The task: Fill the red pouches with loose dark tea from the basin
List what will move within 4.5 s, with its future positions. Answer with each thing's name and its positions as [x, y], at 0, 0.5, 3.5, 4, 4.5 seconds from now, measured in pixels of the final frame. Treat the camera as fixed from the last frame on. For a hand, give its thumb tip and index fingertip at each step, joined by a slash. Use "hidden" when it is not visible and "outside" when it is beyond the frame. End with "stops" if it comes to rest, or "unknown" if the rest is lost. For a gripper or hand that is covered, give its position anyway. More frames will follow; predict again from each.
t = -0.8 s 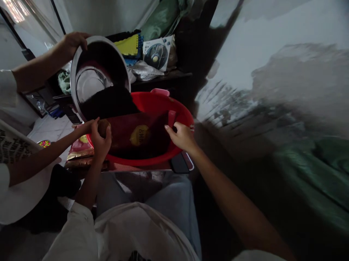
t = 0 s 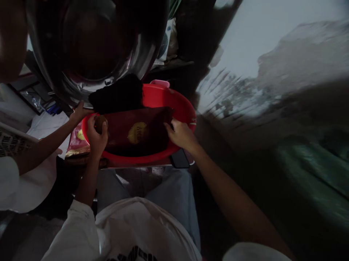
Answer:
red tea pouch with gold label: [137, 132] [137, 132] [155, 105] [134, 90] [130, 94]
left hand: [105, 122]/[97, 114] [105, 122]/[97, 115] [162, 130]/[175, 121] [123, 92]/[131, 83] [122, 106]/[128, 99]
right hand: [164, 124]/[163, 125] [165, 125]/[163, 124] [151, 129]/[149, 117] [128, 130]/[130, 124] [118, 127]/[118, 118]

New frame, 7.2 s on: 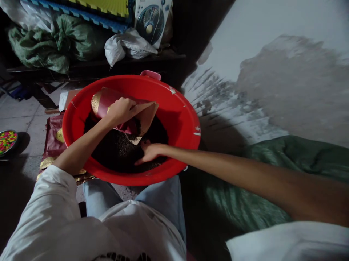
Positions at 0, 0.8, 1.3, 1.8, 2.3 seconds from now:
red tea pouch with gold label: [124, 113] [121, 112] [122, 90] [140, 115] [138, 120]
left hand: [134, 109]/[132, 115] [132, 100]/[129, 109] [106, 48]/[105, 61] [144, 95]/[143, 100] [144, 105]/[143, 108]
right hand: [134, 169]/[136, 144] [150, 104]/[149, 108] [145, 134]/[148, 126] [119, 167]/[114, 150] [151, 142]/[152, 140]

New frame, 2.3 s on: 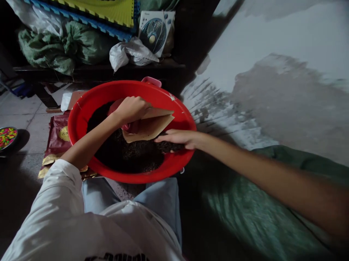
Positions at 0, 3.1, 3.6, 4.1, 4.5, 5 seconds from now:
red tea pouch with gold label: [141, 122] [134, 96] [147, 128] [137, 102] [134, 107] [131, 102]
left hand: [147, 108]/[145, 111] [127, 75]/[129, 76] [143, 109]/[141, 115] [131, 75]/[133, 78] [131, 74]/[132, 78] [117, 70]/[121, 70]

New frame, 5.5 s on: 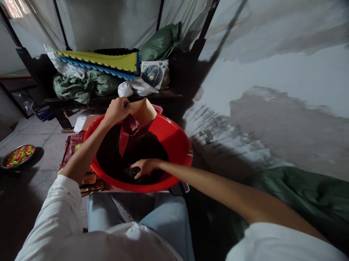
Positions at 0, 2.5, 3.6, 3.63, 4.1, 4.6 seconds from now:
right hand: [135, 182]/[131, 171] [160, 118]/[167, 119] [159, 117]/[159, 116] [159, 117]/[159, 116] [153, 116]/[153, 115] [146, 115]/[146, 115]

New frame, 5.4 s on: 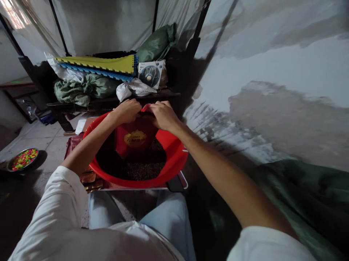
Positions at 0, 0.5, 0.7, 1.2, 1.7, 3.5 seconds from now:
left hand: [137, 115]/[138, 114] [134, 116]/[135, 115] [133, 116]/[133, 116] [124, 116]/[122, 117] [118, 116]/[117, 115] unknown
right hand: [142, 115]/[142, 114] [139, 116]/[140, 116] [137, 115]/[140, 116] [146, 117]/[148, 118] [157, 117]/[158, 118] [97, 159]/[100, 153]

